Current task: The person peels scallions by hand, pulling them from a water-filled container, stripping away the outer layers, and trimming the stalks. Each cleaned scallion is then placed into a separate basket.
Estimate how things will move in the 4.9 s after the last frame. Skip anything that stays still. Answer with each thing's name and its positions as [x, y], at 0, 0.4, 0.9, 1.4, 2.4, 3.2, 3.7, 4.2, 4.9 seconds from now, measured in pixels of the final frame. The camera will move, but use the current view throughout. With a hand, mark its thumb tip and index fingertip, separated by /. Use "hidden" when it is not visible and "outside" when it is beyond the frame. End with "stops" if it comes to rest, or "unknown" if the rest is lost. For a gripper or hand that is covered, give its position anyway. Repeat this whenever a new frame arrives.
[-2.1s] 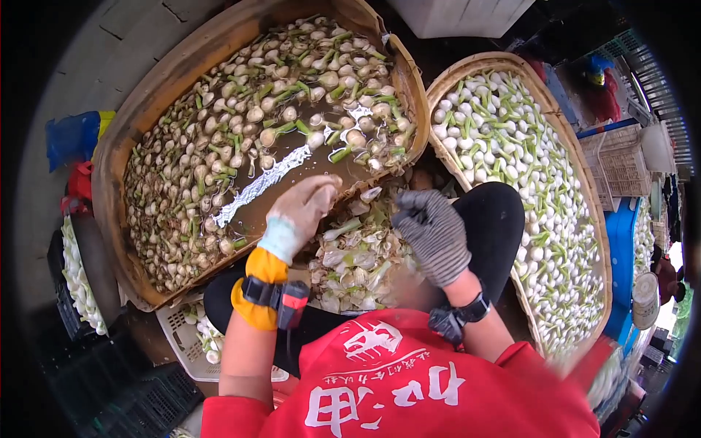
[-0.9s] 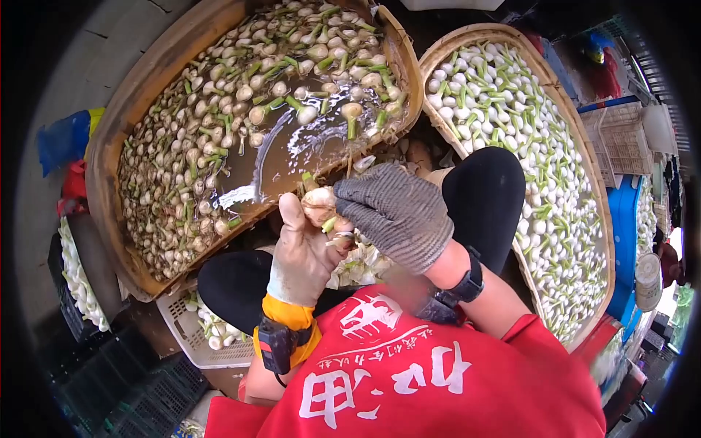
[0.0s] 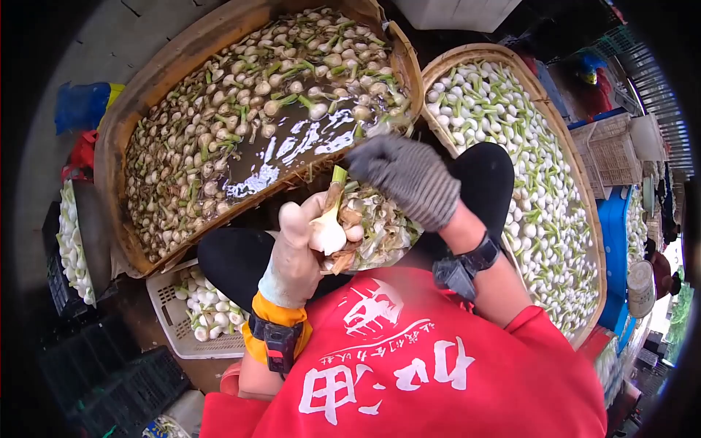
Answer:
scallion bulb with green stalk: [328, 228] [345, 235] [342, 223] hidden hidden hidden hidden hidden hidden
large scallion bulb with green stalk: [361, 113] [361, 113] [361, 113] [361, 113] [348, 150] [333, 205] [339, 222] [356, 217] hidden
left hand: [306, 202]/[352, 209] [337, 222]/[354, 219] [311, 186]/[324, 187] [348, 193]/[349, 181] [323, 121]/[357, 131] [318, 191]/[343, 187] [328, 202]/[351, 208] [311, 189]/[324, 191] [361, 108]/[363, 118]
right hand: [359, 158]/[366, 159] [332, 205]/[350, 194] [361, 219]/[369, 206] [402, 152]/[409, 143] [379, 132]/[376, 122] [350, 166]/[352, 160] [350, 173]/[352, 175] [354, 189]/[358, 178] [401, 151]/[406, 145]

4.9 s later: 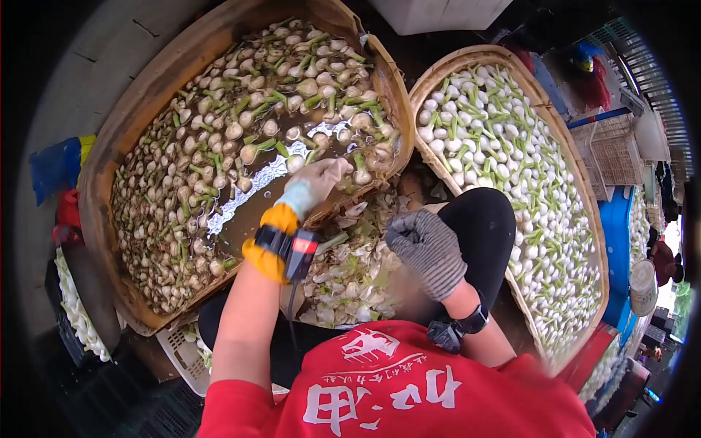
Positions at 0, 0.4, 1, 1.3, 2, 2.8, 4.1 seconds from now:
slender scallion bulb with green stalk: [363, 174] [371, 171] [328, 277] [320, 298] [314, 344] [363, 339] hidden
left hand: [342, 164]/[346, 170] [368, 160]/[377, 169] [313, 274]/[319, 247] [326, 315]/[329, 272] [301, 339]/[332, 329] [280, 327]/[300, 321] [173, 375]/[178, 374]
right hand: [391, 238]/[396, 226] [387, 257]/[390, 250] [344, 288]/[346, 273] [331, 308]/[338, 297] [341, 313]/[340, 296] [372, 338]/[356, 310] [333, 267]/[334, 254]

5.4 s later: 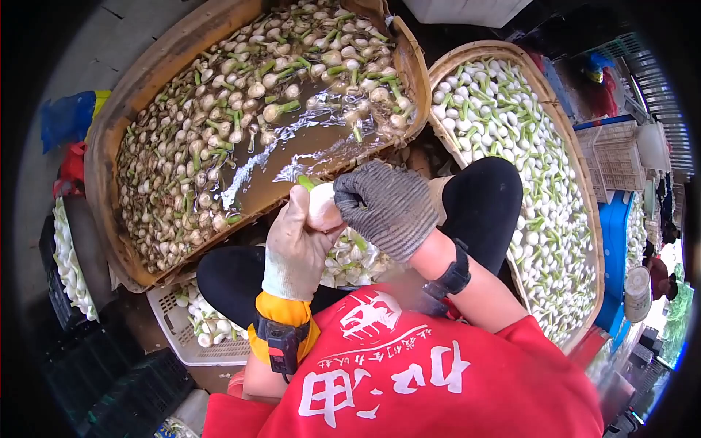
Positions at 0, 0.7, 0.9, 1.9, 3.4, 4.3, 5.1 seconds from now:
white scallion bulb with green stalk: [323, 205] [345, 264] [351, 268] hidden hidden hidden hidden
scallion bulb with pale green stalk: [352, 118] [352, 118] [352, 118] [352, 118] [336, 234] [347, 275] hidden
left hand: [286, 188]/[324, 183] [330, 254]/[343, 230] [329, 250]/[330, 232] [163, 252]/[168, 253] [311, 212]/[354, 219] [337, 248]/[351, 231] [332, 142]/[327, 129]
right hand: [345, 199]/[345, 189] [358, 223]/[370, 223] [327, 255]/[353, 230] [351, 225]/[358, 221] [347, 213]/[355, 199] [335, 258]/[347, 241] [366, 205]/[372, 184]

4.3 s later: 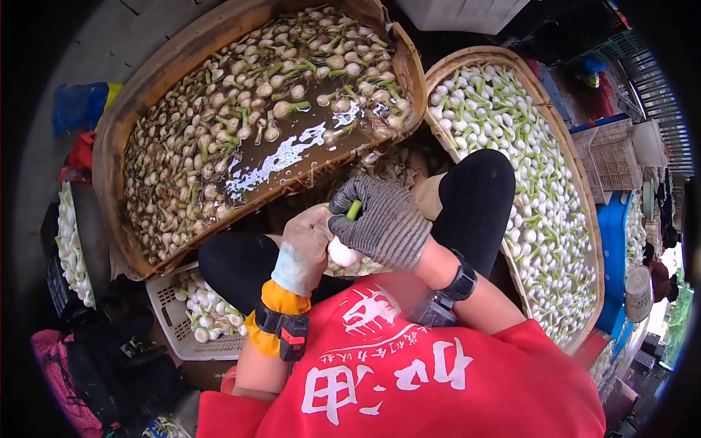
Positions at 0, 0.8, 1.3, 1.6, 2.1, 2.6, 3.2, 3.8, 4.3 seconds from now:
scallion bulb with brownish stalk: hidden [331, 139] [328, 137] [332, 167] [321, 225] [315, 218] [310, 243] [332, 252] [409, 154]
left hand: [336, 223]/[350, 208] [335, 137]/[329, 126] [299, 122]/[343, 132] [304, 162]/[337, 158] [301, 196]/[346, 200] [285, 200]/[337, 204] [280, 221]/[327, 226] [318, 219]/[347, 234] [289, 220]/[307, 222]
right hand: [334, 226]/[346, 212] [365, 184]/[370, 167] [362, 158]/[361, 143] [354, 179]/[350, 162] [403, 107]/[408, 108] [339, 242]/[319, 218] [343, 137]/[347, 137] [320, 226]/[339, 210] [421, 154]/[434, 142]

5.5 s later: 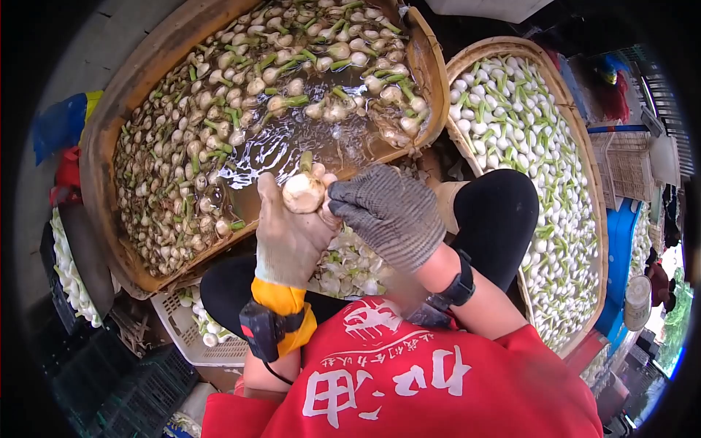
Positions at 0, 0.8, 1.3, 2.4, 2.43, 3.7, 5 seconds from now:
plump scallion bulb with green stalk: [303, 192] [331, 313] [354, 320] [365, 279] [371, 281] hidden hidden
small scallion bulb with green stalk: hidden hidden hidden hidden hidden [299, 163] [373, 320]
left hand: [260, 179]/[317, 171] [312, 310]/[354, 271] [362, 318]/[370, 300] [336, 265]/[331, 250] [338, 264]/[333, 249] [275, 157]/[313, 158] [359, 312]/[389, 295]
right hand: [345, 210]/[338, 194] [455, 148]/[464, 148] [359, 291]/[359, 271] [369, 279]/[388, 253] [367, 271]/[386, 248] [366, 208]/[363, 192] [366, 310]/[385, 286]

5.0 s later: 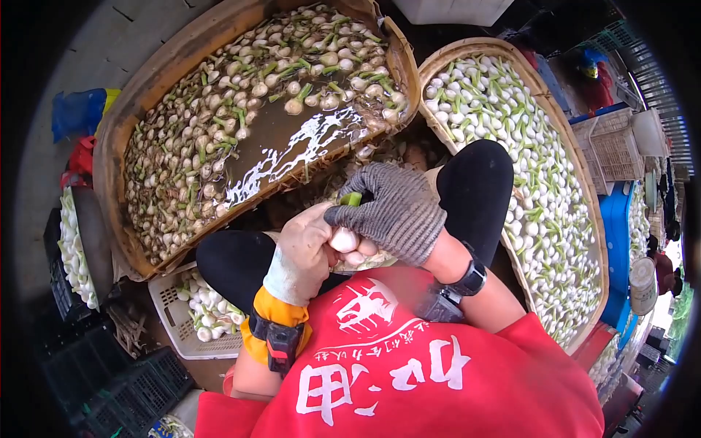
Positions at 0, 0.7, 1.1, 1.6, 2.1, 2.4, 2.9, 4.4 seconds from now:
small scallion bulb with green stalk: [345, 235] [273, 203] hidden hidden hidden hidden hidden hidden
round scallion bulb with short stalk: [222, 210] [222, 210] [222, 210] [222, 210] [239, 187] [286, 157] [321, 201] [521, 93]
left hand: [331, 226]/[360, 213] [285, 205]/[284, 190] [219, 400]/[220, 407] [197, 211]/[202, 201] [243, 171]/[251, 178] [273, 131]/[308, 136] [299, 168]/[336, 172] [326, 211]/[324, 191]
right hand: [337, 217]/[355, 203] [319, 203]/[321, 173] [346, 193]/[352, 185] [332, 185]/[337, 175] [352, 169]/[354, 162] [320, 161]/[317, 154] [340, 201]/[346, 195] [471, 119]/[482, 108]

